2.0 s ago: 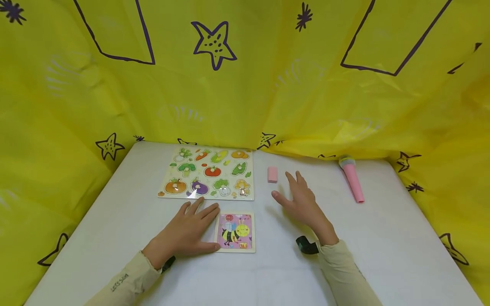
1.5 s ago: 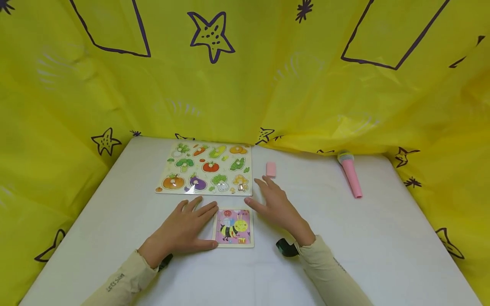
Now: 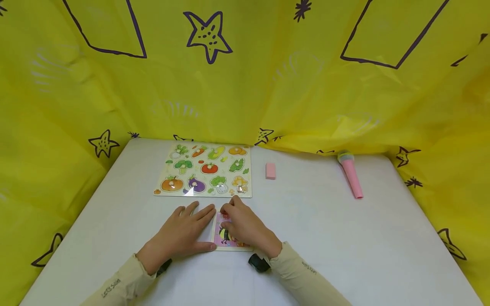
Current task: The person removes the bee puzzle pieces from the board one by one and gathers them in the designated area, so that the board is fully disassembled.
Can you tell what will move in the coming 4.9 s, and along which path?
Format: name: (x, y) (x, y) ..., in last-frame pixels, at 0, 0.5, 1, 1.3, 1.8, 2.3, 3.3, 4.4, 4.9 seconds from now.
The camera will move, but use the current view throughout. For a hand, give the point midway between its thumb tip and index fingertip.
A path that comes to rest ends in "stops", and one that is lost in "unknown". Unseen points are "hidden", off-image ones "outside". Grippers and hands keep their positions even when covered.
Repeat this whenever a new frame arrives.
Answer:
pink corner puzzle piece: (220, 218) (220, 218) (220, 218) (222, 216) (223, 217) (223, 218) (247, 212) (292, 208) (312, 207)
right hand: (225, 221) (225, 222) (224, 221) (224, 221) (227, 215) (227, 216) (252, 209) (299, 203) (319, 203)

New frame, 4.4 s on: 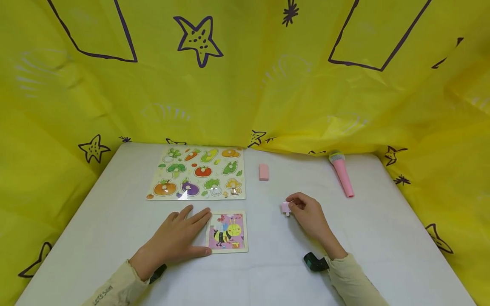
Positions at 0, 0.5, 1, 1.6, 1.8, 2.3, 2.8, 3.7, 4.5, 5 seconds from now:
pink corner puzzle piece: (286, 208) (305, 207) (311, 207) stops
right hand: (292, 203) (312, 203) (317, 205) (317, 206) (316, 204) (294, 203) (278, 203) (237, 216) (222, 224) (223, 225)

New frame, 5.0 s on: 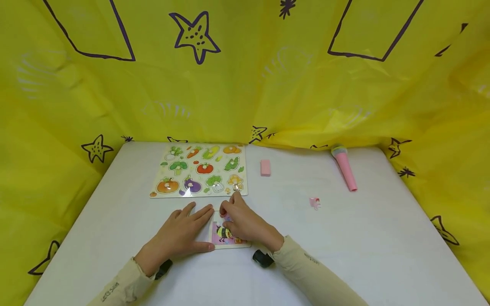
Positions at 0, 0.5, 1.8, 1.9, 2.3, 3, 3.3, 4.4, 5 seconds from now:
pink puzzle piece with red markings: (227, 217) (227, 214) (225, 214) (225, 213) (237, 208) (278, 202) (298, 200) (330, 202) (331, 204)
right hand: (226, 221) (228, 217) (225, 216) (225, 214) (239, 210) (285, 202) (307, 199) (338, 200) (340, 203)

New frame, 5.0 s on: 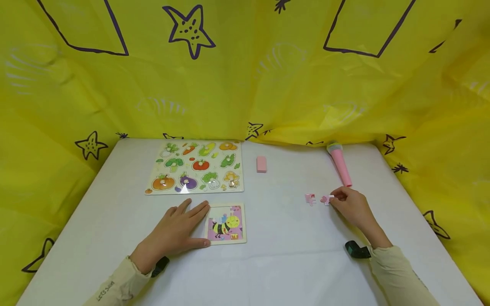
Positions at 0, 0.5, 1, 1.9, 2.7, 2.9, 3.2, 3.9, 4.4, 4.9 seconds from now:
pink puzzle piece with yellow tab: (236, 211) (236, 211) (236, 211) (236, 211) (236, 213) (236, 214) (236, 212) (238, 210) (265, 203) (298, 199)
right hand: (335, 199) (337, 198) (311, 192) (240, 213) (236, 218) (235, 218) (237, 213) (241, 207) (270, 201) (304, 196)

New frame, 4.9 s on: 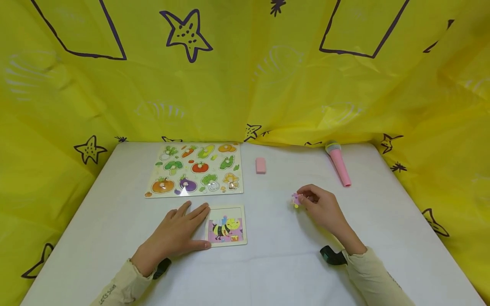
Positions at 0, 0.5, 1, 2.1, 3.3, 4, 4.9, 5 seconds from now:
pink puzzle piece with yellow tab: (297, 200) (328, 197) (343, 199) (347, 200) hidden (349, 201) stops
right hand: (303, 196) (334, 193) (349, 195) (353, 198) (321, 201) (272, 209) (221, 225) (220, 226)

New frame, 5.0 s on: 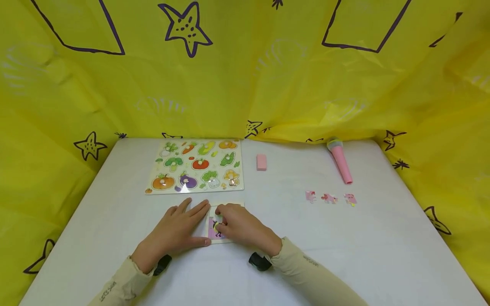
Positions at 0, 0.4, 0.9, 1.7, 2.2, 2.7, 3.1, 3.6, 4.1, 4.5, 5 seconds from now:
puzzle piece with striped bee tail: (214, 222) (214, 222) (214, 222) (215, 222) (215, 225) (230, 218) (265, 214) (292, 212) (307, 209) (315, 211) (315, 212)
right hand: (220, 223) (220, 228) (218, 226) (223, 221) (223, 225) (240, 220) (272, 215) (299, 210) (314, 207) (322, 210) (322, 211)

